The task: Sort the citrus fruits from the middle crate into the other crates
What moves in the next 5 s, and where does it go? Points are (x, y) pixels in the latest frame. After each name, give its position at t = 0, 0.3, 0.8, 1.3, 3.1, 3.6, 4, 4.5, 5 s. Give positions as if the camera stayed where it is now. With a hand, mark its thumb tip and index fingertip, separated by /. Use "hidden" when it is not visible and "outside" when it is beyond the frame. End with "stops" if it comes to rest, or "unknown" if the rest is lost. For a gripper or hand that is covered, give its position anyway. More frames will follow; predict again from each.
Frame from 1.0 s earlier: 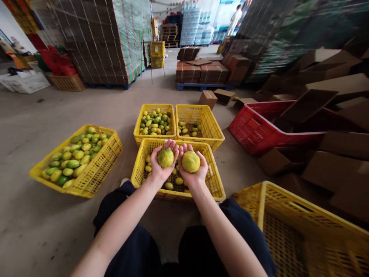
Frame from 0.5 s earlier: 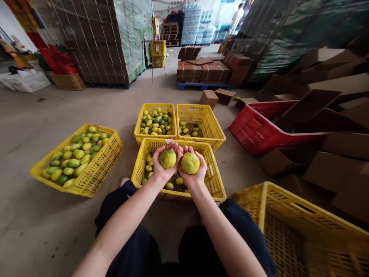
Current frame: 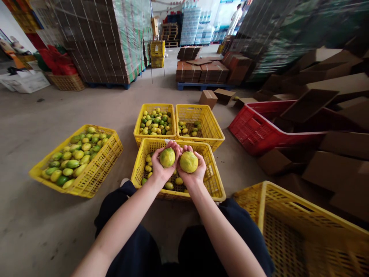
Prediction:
green-yellow mottled lemon: (167, 157) (169, 156) (180, 164) (168, 148) hidden hidden hidden hidden hidden
round yellow lemon: (189, 162) (189, 160) (207, 158) (231, 160) hidden hidden hidden hidden hidden
left hand: (165, 148)/(170, 140) (166, 148)/(171, 137) (177, 159)/(183, 157) (172, 148)/(171, 152) (157, 185)/(155, 183) unknown
right hand: (193, 152)/(191, 147) (196, 152)/(192, 145) (214, 152)/(210, 145) (238, 156)/(235, 148) (200, 154)/(197, 152) (202, 152)/(198, 153) (211, 150)/(208, 151) (188, 166)/(185, 167) (179, 179)/(180, 177)

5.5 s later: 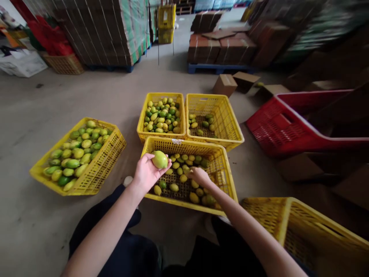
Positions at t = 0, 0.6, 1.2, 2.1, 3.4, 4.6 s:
smooth yellow-green lemon: (160, 159) (181, 171) (191, 175) (188, 170) (192, 166) (178, 171)
pale yellow lemon with brown spot: hidden (208, 171) (212, 173) (215, 176) (212, 173) (205, 180)
left hand: (155, 154)/(162, 152) (191, 182)/(187, 162) (198, 187)/(197, 168) (190, 176)/(186, 155) (190, 166)/(191, 161) (177, 154)/(185, 162)
right hand: (188, 174)/(190, 173) (205, 183)/(211, 162) (209, 186)/(221, 166) (221, 181)/(216, 166) (221, 169)/(210, 165) (211, 161)/(199, 168)

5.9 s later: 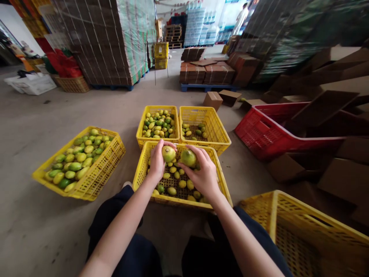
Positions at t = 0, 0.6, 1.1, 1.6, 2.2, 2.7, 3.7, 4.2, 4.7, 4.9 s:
smooth yellow-green lemon: (188, 158) (187, 158) (189, 158) (197, 162) (195, 163) (196, 163) (191, 164) (177, 175) hidden hidden
pale yellow lemon with brown spot: (168, 153) (169, 156) (167, 154) (167, 158) (172, 156) (171, 156) (160, 156) (147, 153) (137, 155) (144, 155)
left hand: (161, 140)/(173, 147) (160, 140)/(174, 147) (165, 145)/(174, 145) (166, 146)/(170, 145) (165, 145)/(172, 143) (166, 143)/(173, 142) (155, 145)/(162, 144) (146, 146)/(151, 142) (136, 148)/(139, 145) (143, 148)/(146, 145)
right hand: (180, 162)/(185, 146) (178, 164)/(186, 149) (188, 153)/(185, 156) (200, 153)/(191, 150) (201, 151)/(197, 150) (200, 152)/(198, 148) (194, 154)/(188, 154) (176, 168)/(173, 168) (160, 129)/(160, 130) (162, 149)/(159, 151)

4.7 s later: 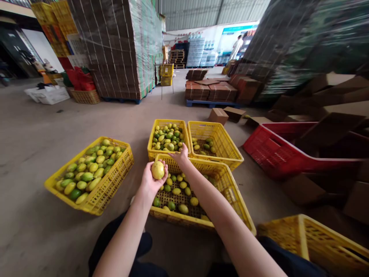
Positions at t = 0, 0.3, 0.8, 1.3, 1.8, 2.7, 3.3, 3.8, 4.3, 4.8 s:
yellow lemon with green streak: hidden hidden hidden hidden (176, 183) (176, 185) (193, 196) (180, 190) (178, 185) (178, 178)
large yellow lemon: (206, 221) (206, 221) (206, 221) (206, 221) (206, 221) (206, 221) (206, 221) (206, 221) (204, 222) (197, 178)
right hand: (175, 144)/(174, 145) (177, 164)/(174, 166) (201, 232)/(197, 225) (203, 231)/(199, 222) (214, 242)/(206, 231) (208, 238)/(203, 225) (220, 213)/(217, 202) (205, 214)/(205, 211) (205, 228)/(203, 223) (198, 181)/(202, 184)

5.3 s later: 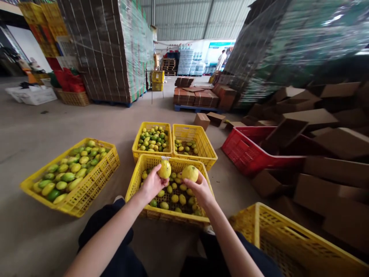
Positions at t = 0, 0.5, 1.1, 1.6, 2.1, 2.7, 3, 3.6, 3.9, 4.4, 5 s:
yellow lemon with green streak: (164, 169) (173, 174) (167, 170) (163, 172) (159, 174) (162, 176) (162, 174) (160, 176) (159, 174) (159, 177) (163, 179)
large yellow lemon: (190, 174) (192, 178) (182, 178) (182, 176) (185, 182) (185, 185) (182, 185) (182, 183) (182, 182) (181, 185) (180, 189)
left hand: (163, 163)/(166, 167) (178, 186)/(170, 168) (161, 161)/(171, 175) (157, 166)/(167, 166) (159, 163)/(166, 169) (163, 165)/(166, 167) (159, 165)/(168, 164) (155, 167)/(164, 167) (157, 164)/(161, 169) (159, 167)/(163, 169) (160, 164)/(168, 173)
right hand: (182, 178)/(185, 171) (182, 183)/(190, 170) (186, 170)/(177, 178) (188, 174)/(179, 170) (186, 170)/(182, 173) (184, 171)/(183, 174) (185, 173)/(180, 175) (185, 174)/(182, 175) (184, 173)/(180, 176) (182, 175)/(176, 176) (181, 175)/(175, 180)

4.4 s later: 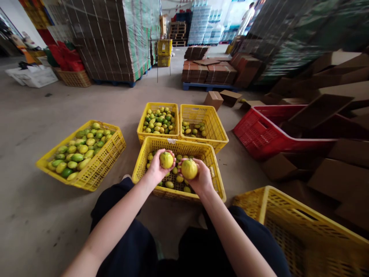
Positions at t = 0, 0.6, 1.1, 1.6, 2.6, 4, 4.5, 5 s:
yellow lemon with green streak: (166, 160) (170, 162) (167, 155) (170, 156) (167, 154) stops
large yellow lemon: (189, 169) (189, 173) (195, 162) (192, 159) (184, 157) (188, 155) (189, 160) (193, 161)
left hand: (166, 150)/(170, 152) (167, 147)/(175, 156) (165, 146)/(172, 149) (163, 144)/(168, 143) (159, 148)/(166, 145) (162, 143)/(168, 142) (162, 144)/(173, 143) (164, 143)/(173, 146)
right hand: (191, 158)/(184, 159) (191, 159)/(183, 163) (200, 153)/(190, 152) (200, 149)/(195, 146) (191, 153)/(185, 150) (192, 148)/(189, 148) (193, 149)/(188, 151) (194, 148)/(189, 155)

